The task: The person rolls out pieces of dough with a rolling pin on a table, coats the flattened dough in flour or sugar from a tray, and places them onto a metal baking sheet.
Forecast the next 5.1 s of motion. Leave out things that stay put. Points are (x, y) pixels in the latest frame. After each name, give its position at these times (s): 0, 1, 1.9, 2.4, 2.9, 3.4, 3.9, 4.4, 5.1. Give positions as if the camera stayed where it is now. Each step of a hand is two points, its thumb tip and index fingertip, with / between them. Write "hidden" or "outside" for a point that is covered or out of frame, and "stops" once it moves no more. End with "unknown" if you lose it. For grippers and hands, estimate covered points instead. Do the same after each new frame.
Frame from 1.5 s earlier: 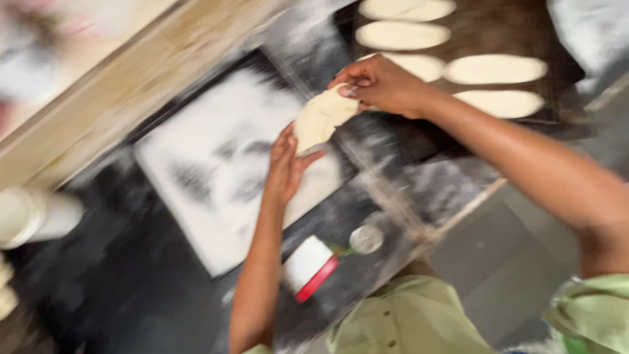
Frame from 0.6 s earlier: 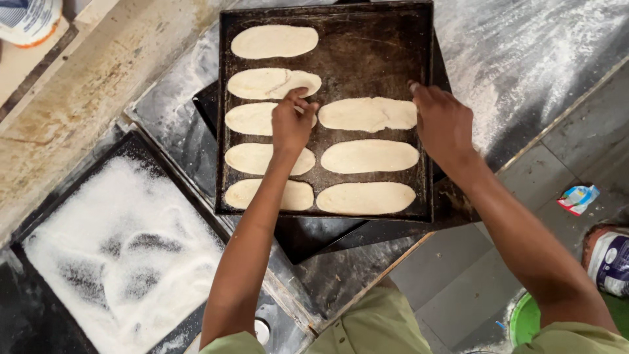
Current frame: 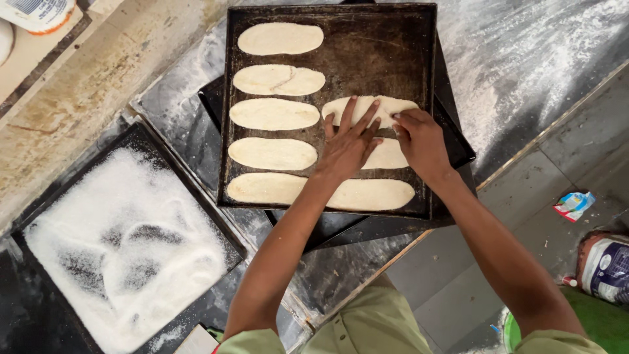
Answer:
left hand: (378, 141)/(378, 122) (180, 224)/(172, 224) outside outside outside outside outside outside outside
right hand: (399, 127)/(395, 121) (147, 226)/(139, 194) outside outside outside outside outside outside outside

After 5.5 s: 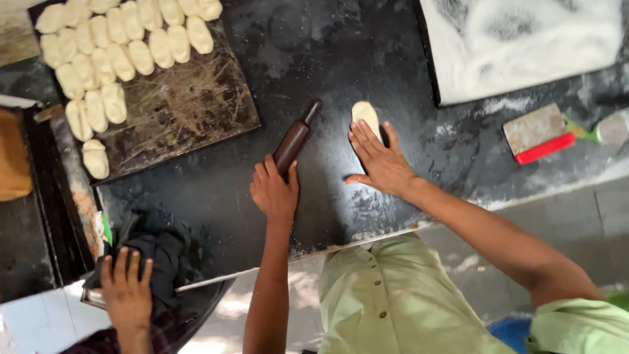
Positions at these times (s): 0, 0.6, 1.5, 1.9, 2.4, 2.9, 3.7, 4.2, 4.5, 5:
oval dough piece: (366, 122) (372, 114) (372, 114) (363, 142) (352, 118) (352, 118) (352, 104) (511, 84) outside outside
dark wooden rolling pin: (289, 148) (354, 145) (315, 178) (272, 147) (332, 115) (337, 144) (264, 140) (249, 114) (245, 142) (246, 168)
left hand: (293, 162)/(269, 155) (359, 157)/(341, 134) (322, 183)/(302, 165) (290, 148)/(263, 152) (337, 129)/(314, 111) (337, 145)/(322, 121) (282, 150)/(256, 145) (265, 126)/(233, 115) (337, 111)/(309, 84) outside
right hand: (347, 181)/(353, 135) (387, 112)/(389, 114) (374, 124)/(372, 104) (356, 125)/(358, 119) (358, 68)/(362, 66) (380, 117)/(378, 112) (344, 65)/(348, 53) (550, 49)/(558, 18) outside outside

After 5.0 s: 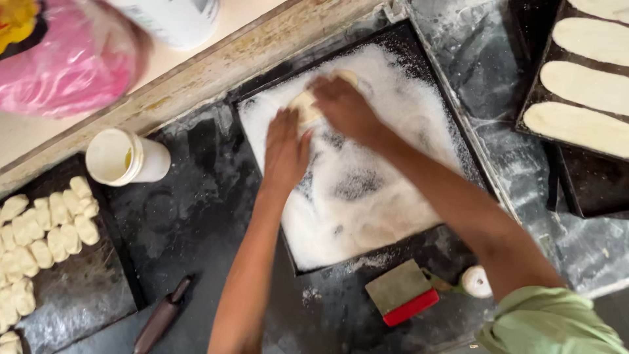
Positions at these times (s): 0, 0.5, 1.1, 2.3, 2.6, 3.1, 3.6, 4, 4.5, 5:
oval dough piece: (319, 98) (357, 172) (375, 218) outside outside hidden hidden hidden hidden hidden
left hand: (310, 132)/(294, 108) (358, 196)/(341, 160) (348, 231)/(358, 208) outside (461, 139)/(409, 111) (277, 295)/(282, 215) (227, 300)/(249, 225) (178, 290)/(212, 218) (200, 229)/(224, 190) (167, 233)/(143, 206)
right hand: (312, 104)/(311, 91) (387, 177)/(366, 161) (400, 182)/(395, 182) outside (587, 122)/(576, 97) (324, 237)/(318, 225) (281, 270)/(274, 254) (249, 260)/(244, 247) (250, 225)/(247, 212) (129, 215)/(142, 188)

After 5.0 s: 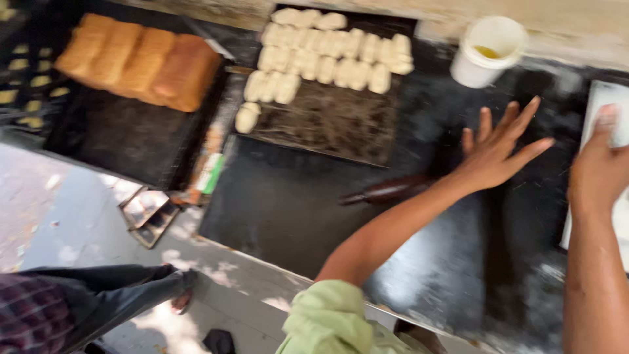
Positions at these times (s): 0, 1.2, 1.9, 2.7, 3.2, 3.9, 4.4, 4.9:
oval dough piece: (287, 88) hidden (453, 207) (453, 203) (452, 212) (457, 234) (468, 217) (468, 217)
dark wooden rolling pin: (398, 190) (384, 188) (389, 175) (421, 169) (451, 191) (403, 201) (426, 209) (466, 244)
left hand: (540, 151)/(527, 107) (377, 206)/(372, 181) (373, 193)/(369, 169) (413, 188)/(397, 167) (441, 187)/(422, 170) (395, 215)/(379, 197) (413, 221)/(396, 201) (432, 251)/(434, 225)

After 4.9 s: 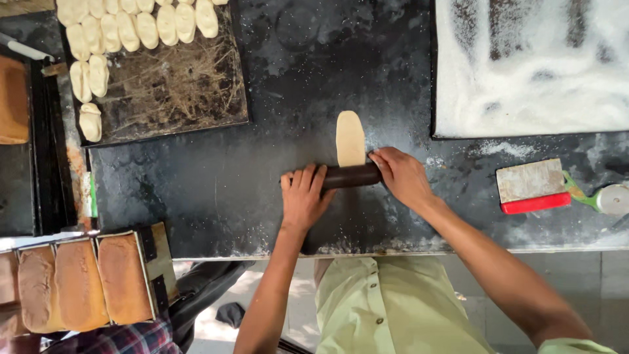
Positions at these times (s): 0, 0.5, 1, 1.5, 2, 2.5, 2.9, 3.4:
oval dough piece: (351, 143) (351, 143) (351, 143) (351, 143) (419, 157) outside outside outside
dark wooden rolling pin: (348, 176) (339, 124) (335, 135) (315, 186) (254, 123) stops
left hand: (335, 188)/(323, 165) (320, 115)/(294, 90) (319, 141)/(300, 120) (312, 197)/(297, 174) (312, 139)/(292, 123) (530, 129)/(533, 100) outside outside
right hand: (375, 157)/(378, 154) (361, 82)/(362, 82) (361, 94)/(360, 94) (370, 137)/(373, 123) (442, 132)/(445, 113) (606, 107)/(627, 92) outside outside

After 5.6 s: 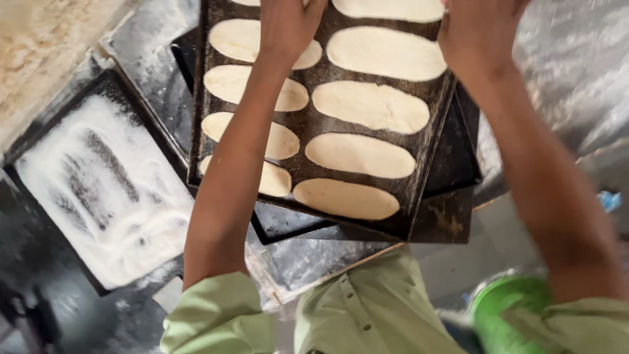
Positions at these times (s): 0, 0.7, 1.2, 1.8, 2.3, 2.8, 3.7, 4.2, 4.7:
flattened oval dough piece with a ragged edge: (371, 106) (340, 102) (317, 98) (303, 130) (265, 224) outside outside outside hidden
oval dough piece: (386, 53) (344, 62) (310, 69) (289, 109) (227, 232) outside outside outside hidden
oval dough piece: (388, 7) (297, 86) (243, 131) (230, 135) (183, 306) outside outside outside hidden
dark metal baking sheet: (319, 98) (319, 98) (299, 86) (286, 129) (267, 234) outside outside outside outside
left hand: (322, 6)/(309, 3) (122, 202)/(120, 177) (211, 157)/(201, 157) (216, 203)/(221, 215) (314, 347)/(322, 352) outside outside outside outside

